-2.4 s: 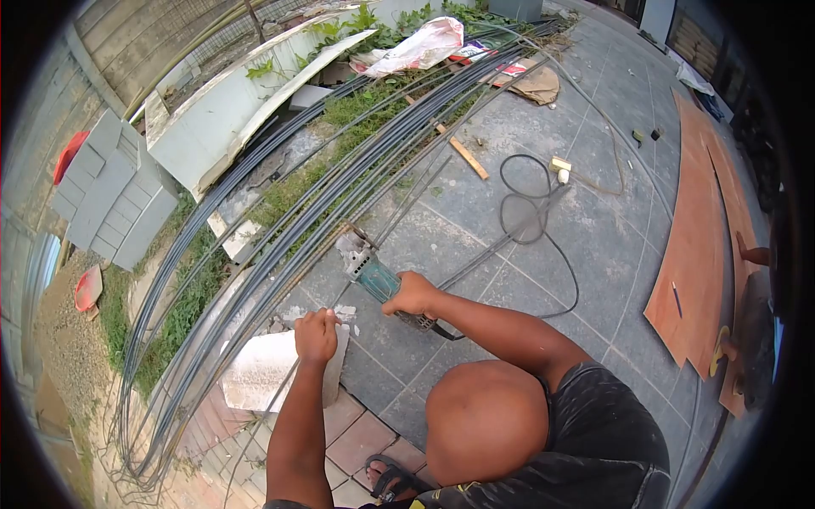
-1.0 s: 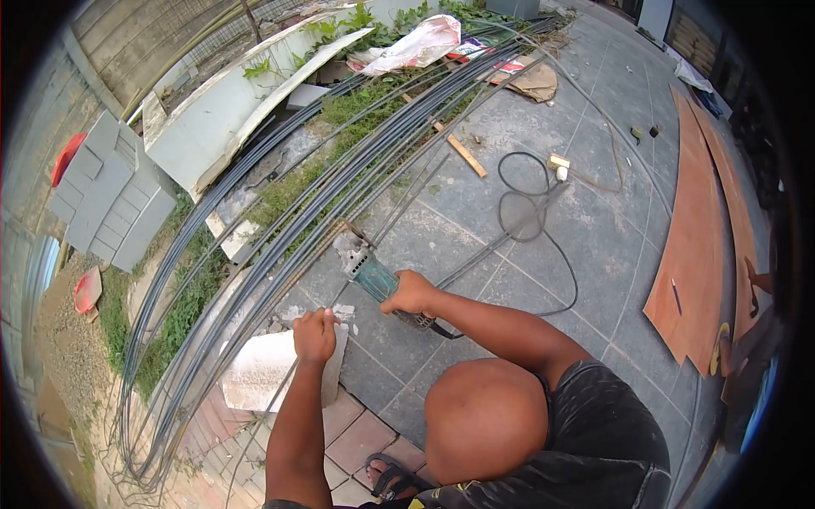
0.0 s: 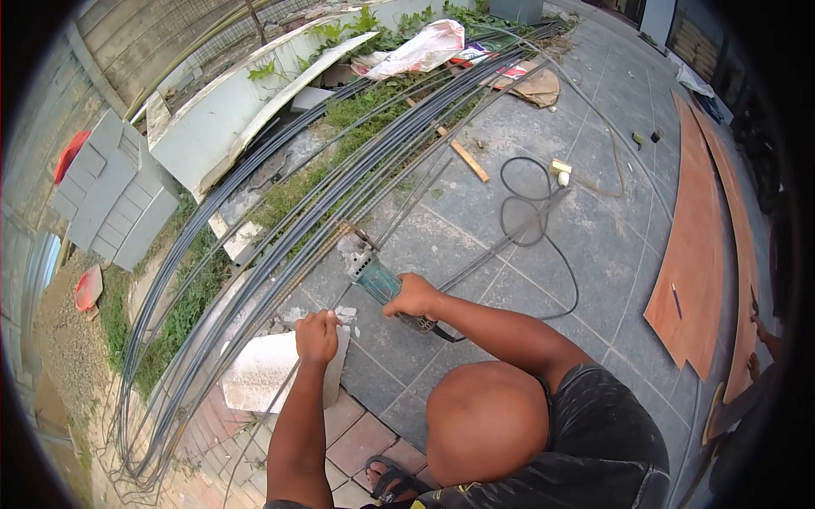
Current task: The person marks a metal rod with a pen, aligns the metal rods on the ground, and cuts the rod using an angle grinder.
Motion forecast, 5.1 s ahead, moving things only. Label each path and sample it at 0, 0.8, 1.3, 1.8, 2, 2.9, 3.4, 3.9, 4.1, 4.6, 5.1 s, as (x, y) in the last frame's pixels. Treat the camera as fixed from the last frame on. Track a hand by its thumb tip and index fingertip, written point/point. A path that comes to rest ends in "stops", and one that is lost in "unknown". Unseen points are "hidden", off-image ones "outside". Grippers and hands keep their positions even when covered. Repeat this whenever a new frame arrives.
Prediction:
teal angle grinder: (379, 280) (379, 281) (400, 268) (463, 265) (466, 268) (479, 259) (475, 261) (455, 270) (452, 274) (451, 279) (449, 283)
long thin metal rod: (330, 310) (330, 311) (333, 312) (333, 310) (333, 310) (336, 311) (315, 345) (308, 351) (313, 348) (318, 341) (309, 334)
left hand: (332, 312)/(337, 326) (331, 311)/(337, 326) (331, 312)/(336, 325) (330, 314)/(326, 316) (331, 313)/(329, 315) (364, 253)/(361, 255) (349, 273)/(339, 259) (237, 444)/(229, 434) (245, 429)/(241, 423) (247, 420)/(248, 422) (262, 389)/(264, 390)
right hand: (386, 313)/(393, 297) (386, 313)/(395, 298) (403, 301)/(409, 284) (463, 301)/(467, 283) (467, 304)/(469, 286) (477, 299)/(477, 285) (477, 297)/(476, 285) (459, 308)/(459, 297) (455, 312)/(455, 303) (453, 319)/(454, 307) (453, 324)/(453, 311)

